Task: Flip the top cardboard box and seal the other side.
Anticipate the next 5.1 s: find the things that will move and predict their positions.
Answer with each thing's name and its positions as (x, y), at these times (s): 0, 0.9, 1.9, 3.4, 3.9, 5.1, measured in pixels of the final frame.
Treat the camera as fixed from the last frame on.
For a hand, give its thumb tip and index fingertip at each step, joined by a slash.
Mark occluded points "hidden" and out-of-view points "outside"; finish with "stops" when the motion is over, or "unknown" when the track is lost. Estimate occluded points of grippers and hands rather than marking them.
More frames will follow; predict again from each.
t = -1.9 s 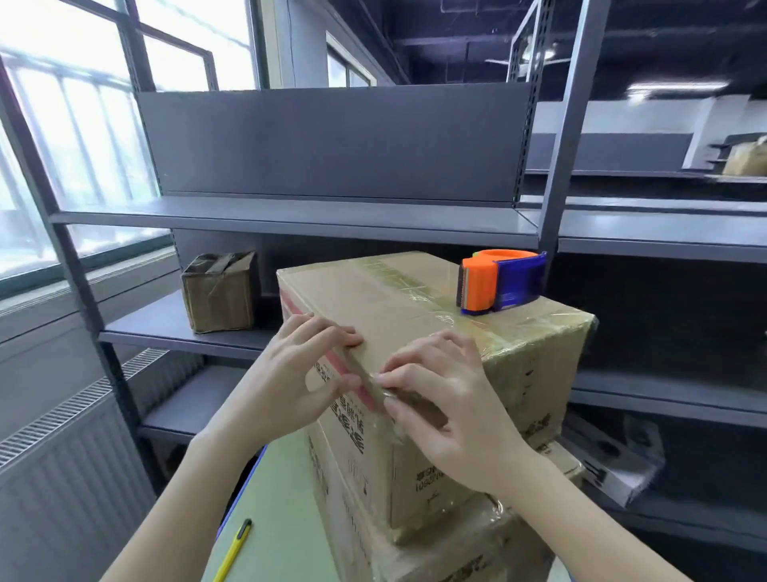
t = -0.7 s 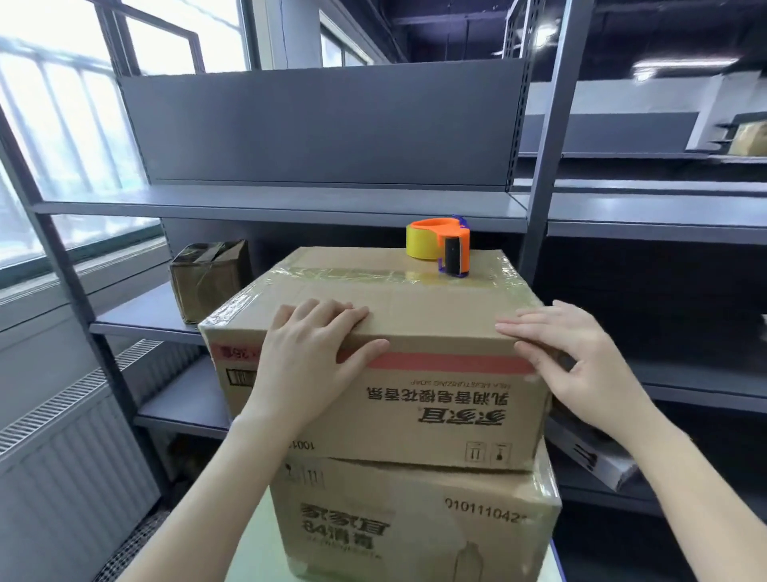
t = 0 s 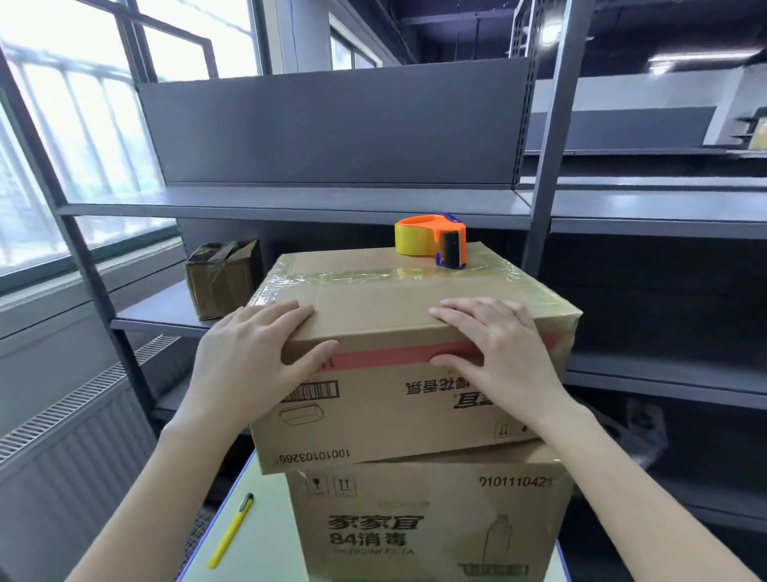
taped cardboard box with red stripe: (401, 348) (405, 353) (460, 376) (459, 396) stops
orange and blue tape dispenser: (433, 239) (433, 239) (433, 239) (487, 170) (536, 217) (434, 264)
left hand: (334, 341)/(311, 318) (404, 406)/(390, 341) (509, 357)/(526, 351) (433, 226)/(432, 223) (422, 211)/(431, 222) (337, 262)/(328, 263)
right hand: (431, 357)/(432, 315) (403, 405)/(389, 340) (550, 360)/(520, 345) (505, 299)/(503, 269) (493, 242)/(495, 215) (460, 241)/(408, 190)

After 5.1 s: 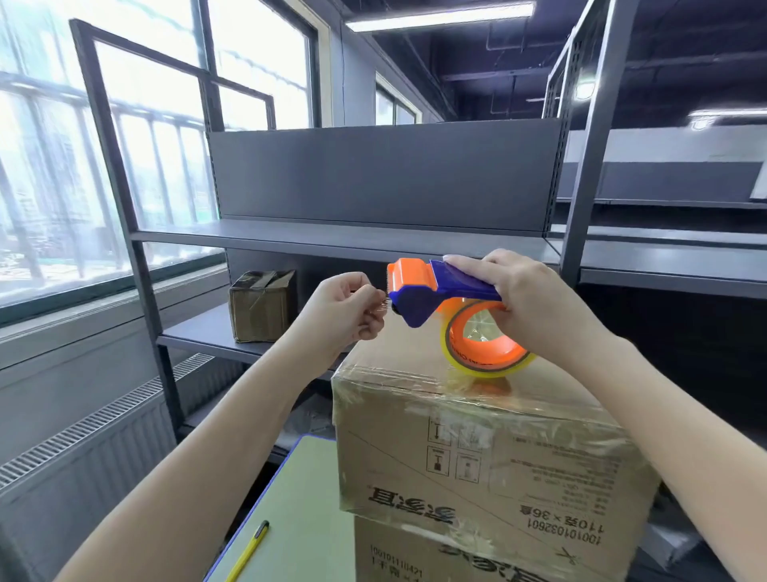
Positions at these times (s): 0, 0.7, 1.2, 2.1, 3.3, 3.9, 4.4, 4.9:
orange and blue tape dispenser: (465, 312) (533, 354) (526, 370) (489, 368) (500, 363) (459, 357) (535, 349) (589, 362)
left hand: (375, 300)/(368, 302) (323, 325)/(296, 336) (306, 348)/(279, 351) (292, 372)/(267, 385) (343, 400)/(334, 404) (374, 398)/(373, 377) (359, 388)/(361, 354) (367, 391)/(373, 358)
right hand: (489, 289)/(443, 241) (560, 316)/(480, 276) (550, 311)/(461, 278) (504, 310)/(426, 284) (520, 311)/(436, 288) (476, 307)/(408, 289) (545, 297)/(459, 286) (598, 306)/(511, 285)

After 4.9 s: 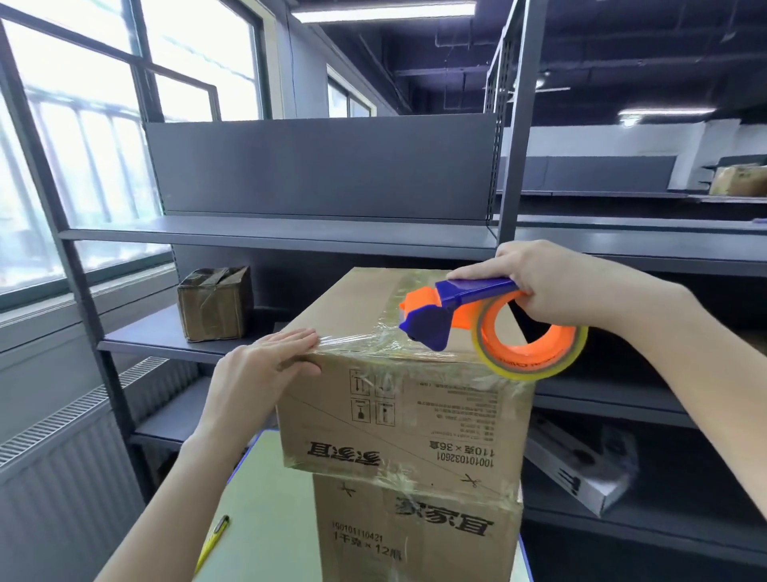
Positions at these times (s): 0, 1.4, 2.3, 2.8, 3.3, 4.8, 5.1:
orange and blue tape dispenser: (494, 322) (618, 352) (651, 397) (672, 387) (659, 402) (677, 390) (676, 391)
left hand: (311, 369)/(315, 337) (473, 367)/(452, 332) (533, 392)/(533, 363) (534, 389)/(534, 364) (526, 394)/(536, 370) (540, 393)/(537, 371) (546, 377)/(538, 361)
right hand: (506, 276)/(433, 261) (633, 320)/(551, 289) (656, 372)/(589, 326) (679, 371)/(630, 320) (673, 386)/(608, 337) (703, 378)/(633, 320) (699, 377)/(635, 318)

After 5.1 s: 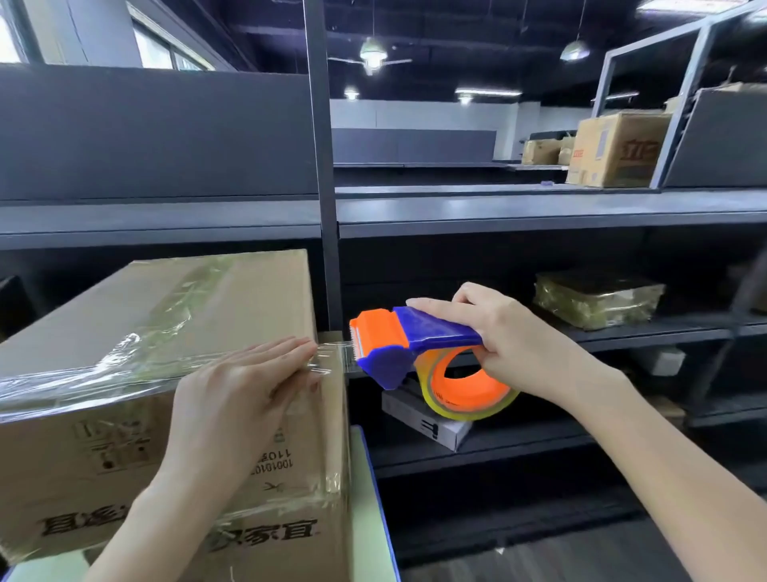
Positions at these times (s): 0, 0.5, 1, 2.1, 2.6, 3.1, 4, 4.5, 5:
orange and blue tape dispenser: (434, 358) (469, 353) (406, 404) (326, 231) (244, 286) stops
left hand: (313, 371)/(318, 351) (317, 375)/(321, 351) (290, 392)/(319, 353) (274, 372)/(292, 332) (255, 404)/(250, 381) (229, 414)/(249, 369) (278, 403)/(304, 351) (223, 383)/(230, 348) (137, 371)/(157, 349)
right hand: (466, 334)/(406, 288) (507, 332)/(440, 291) (411, 365)/(356, 334) (323, 237)/(342, 173) (284, 272)/(288, 220) (268, 378)/(319, 328) (328, 374)/(312, 353) (281, 355)/(270, 327) (139, 374)/(158, 344)

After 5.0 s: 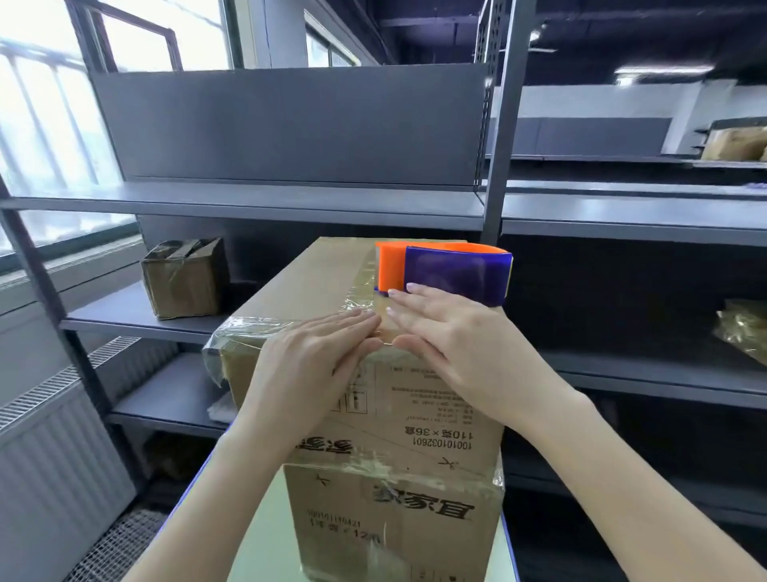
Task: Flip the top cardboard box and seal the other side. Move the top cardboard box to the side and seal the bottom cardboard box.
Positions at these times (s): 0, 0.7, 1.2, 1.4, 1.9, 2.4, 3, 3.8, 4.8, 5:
orange and blue tape dispenser: (443, 272) (443, 272) (443, 272) (443, 272) (443, 272) (443, 272) (443, 272) (443, 272) (427, 270) (428, 270)
left hand: (380, 335)/(380, 317) (273, 336)/(284, 324) (226, 346)/(205, 369) (215, 346)/(203, 371) (210, 359)/(199, 371) (234, 361)/(208, 370) (217, 338)/(209, 353) (269, 328)/(276, 319) (367, 309)/(358, 331) (382, 306)/(373, 323)
right hand: (388, 338)/(384, 314) (302, 336)/(289, 310) (262, 336)/(248, 321) (227, 334)/(217, 326) (205, 351)/(216, 326) (218, 336)/(210, 325) (228, 334)/(211, 318) (292, 327)/(310, 328) (436, 271)/(445, 239) (435, 272)/(457, 255)

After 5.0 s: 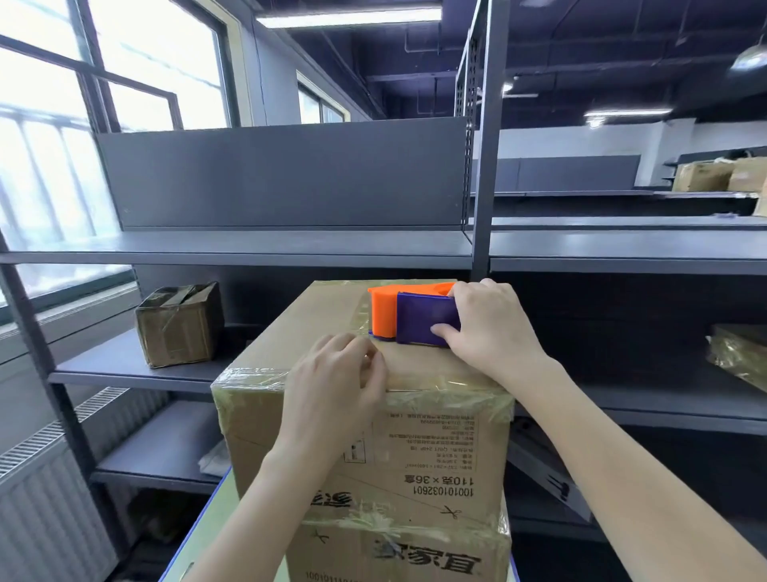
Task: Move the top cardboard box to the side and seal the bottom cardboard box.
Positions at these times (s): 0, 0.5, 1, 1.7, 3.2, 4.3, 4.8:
taped cardboard box with red stripe: (366, 402) (366, 402) (366, 402) (366, 402) (375, 405) (201, 417) (98, 454)
orange and blue tape dispenser: (422, 313) (548, 320) (618, 442) outside outside hidden hidden
left hand: (379, 352)/(371, 369) (539, 381)/(528, 334) (615, 497)/(596, 433) outside (246, 375)/(222, 359) (26, 406)/outside outside
right hand: (428, 315)/(448, 298) (527, 327)/(564, 318) (594, 467)/(618, 465) outside (482, 363)/(466, 353) (313, 388)/(317, 360) (172, 435)/(183, 407)

